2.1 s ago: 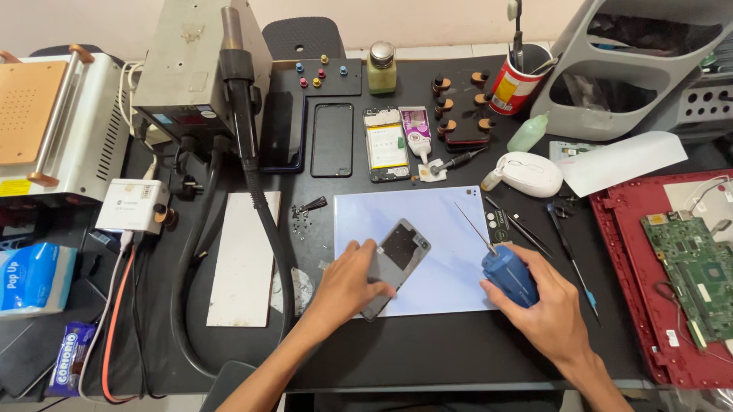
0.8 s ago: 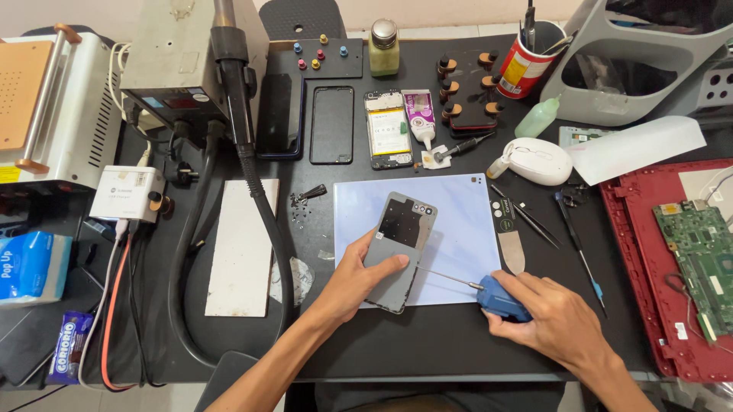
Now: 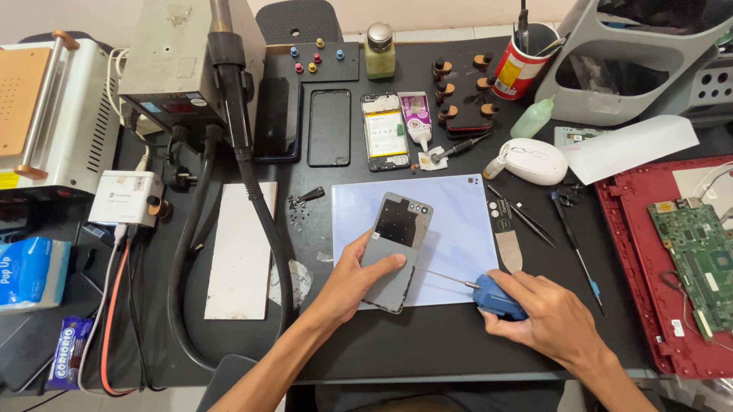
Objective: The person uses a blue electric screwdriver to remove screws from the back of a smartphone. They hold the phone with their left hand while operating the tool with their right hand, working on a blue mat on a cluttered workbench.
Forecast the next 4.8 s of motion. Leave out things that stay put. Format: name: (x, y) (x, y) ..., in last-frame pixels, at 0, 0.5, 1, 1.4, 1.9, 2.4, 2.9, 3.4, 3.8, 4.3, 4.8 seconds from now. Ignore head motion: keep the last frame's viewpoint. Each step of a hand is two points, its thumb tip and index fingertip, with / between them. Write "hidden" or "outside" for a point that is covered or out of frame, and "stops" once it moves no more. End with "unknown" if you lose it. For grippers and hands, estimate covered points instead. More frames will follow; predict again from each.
grey smartphone back cover: (395, 252) (394, 250) (395, 250) (394, 250) (396, 250) (392, 245) (390, 242) (391, 242) (393, 247) (447, 257) (445, 261)
blue electric screwdriver: (499, 298) (500, 296) (499, 299) (499, 290) (501, 290) (492, 299) (492, 298) (490, 298) (502, 283) (467, 300) hidden
left hand: (401, 258)/(404, 232) (402, 257)/(404, 232) (401, 257)/(404, 230) (401, 257)/(404, 230) (400, 258)/(404, 233) (397, 253)/(401, 226) (396, 250)/(398, 226) (397, 249)/(398, 223) (397, 245)/(410, 248) (449, 253)/(466, 252) (448, 259)/(459, 261)
right hand: (488, 315)/(493, 271) (488, 313)/(494, 270) (488, 316)/(494, 274) (487, 305)/(493, 264) (490, 305)/(496, 265) (482, 317)/(485, 273) (481, 315)/(487, 273) (481, 314)/(485, 271) (490, 283)/(494, 257) (513, 242)/(512, 225) (521, 182)/(545, 143)

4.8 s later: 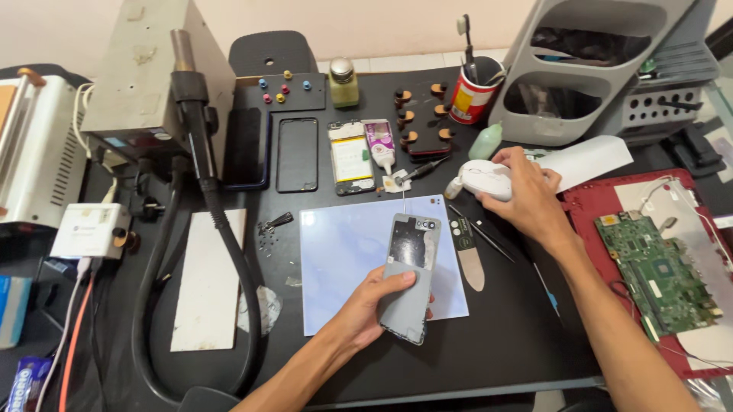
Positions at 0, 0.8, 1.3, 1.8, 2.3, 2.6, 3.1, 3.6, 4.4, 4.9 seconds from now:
grey smartphone back cover: (409, 277) (299, 292) (185, 314) (196, 320) (197, 317) (201, 314) (204, 314) (207, 312) (236, 300) (325, 296)
blue electric screwdriver: hidden hidden (223, 336) hidden hidden hidden hidden hidden hidden (315, 254)
white computer mouse: (487, 180) (364, 244) (267, 277) (277, 268) (293, 265) (295, 262) (300, 258) (292, 260) (284, 273) (264, 292)
left hand: (410, 275)/(423, 277) (298, 292)/(315, 288) (179, 317)/(214, 284) (193, 325)/(207, 310) (192, 324)/(208, 310) (196, 322)/(214, 309) (199, 323)/(218, 307) (202, 320)/(219, 306) (231, 310)/(248, 296) (319, 310)/(334, 292)
right hand: (480, 198)/(498, 162) (353, 264)/(368, 220) (259, 294)/(254, 259) (274, 294)/(259, 259) (292, 287)/(279, 253) (297, 283)/(285, 251) (303, 278)/(293, 249) (301, 281)/(289, 250) (297, 291)/(284, 253) (372, 252)/(357, 244)

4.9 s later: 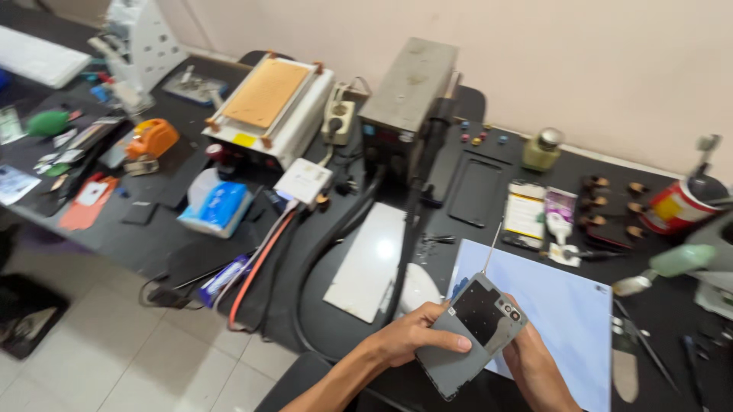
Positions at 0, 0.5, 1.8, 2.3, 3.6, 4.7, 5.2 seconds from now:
grey smartphone back cover: (470, 335) (536, 325) (509, 323) (509, 322) (511, 323) stops
blue electric screwdriver: (464, 292) (589, 388) outside outside stops
left hand: (463, 344)/(476, 336) (539, 332)/(547, 335) (514, 336)/(516, 337) (515, 334)/(513, 339) (516, 336)/(516, 340) stops
right hand: (517, 317)/(496, 301) (626, 383)/(597, 355) outside/(585, 405) outside/(588, 404) outside/(585, 409) outside/(597, 404) outside/(593, 408)

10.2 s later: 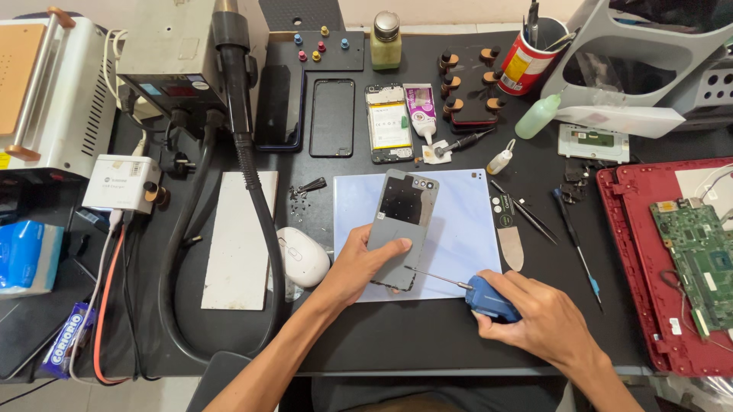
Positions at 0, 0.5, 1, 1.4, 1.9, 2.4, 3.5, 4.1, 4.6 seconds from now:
grey smartphone back cover: (401, 230) (400, 229) (398, 227) (397, 227) (394, 225) (394, 224) (393, 222) (390, 221) (384, 216)
left hand: (407, 242)/(411, 244) (407, 241)/(411, 244) (405, 239)/(409, 242) (403, 238)/(406, 239) (402, 238)/(405, 238) (401, 236)/(406, 235) (399, 235)/(402, 235) (398, 233)/(403, 231) (392, 225)/(398, 224)

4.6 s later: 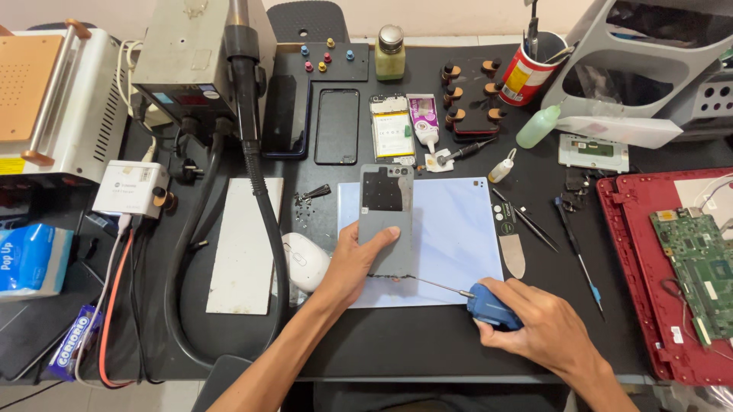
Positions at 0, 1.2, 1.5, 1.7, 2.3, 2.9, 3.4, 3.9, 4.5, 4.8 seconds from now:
blue electric screwdriver: (493, 307) (503, 299) (503, 301) (503, 300) (501, 300) (499, 304) (498, 303) (495, 305) (488, 305) (508, 292)
right hand: (482, 324)/(486, 283) (488, 314)/(495, 275) (488, 317)/(494, 277) (489, 317)/(495, 278) (487, 315)/(494, 278) (484, 318)/(491, 281) (482, 317)/(492, 280) (480, 317)/(489, 281) (473, 318)/(483, 281) (486, 300)/(504, 265)

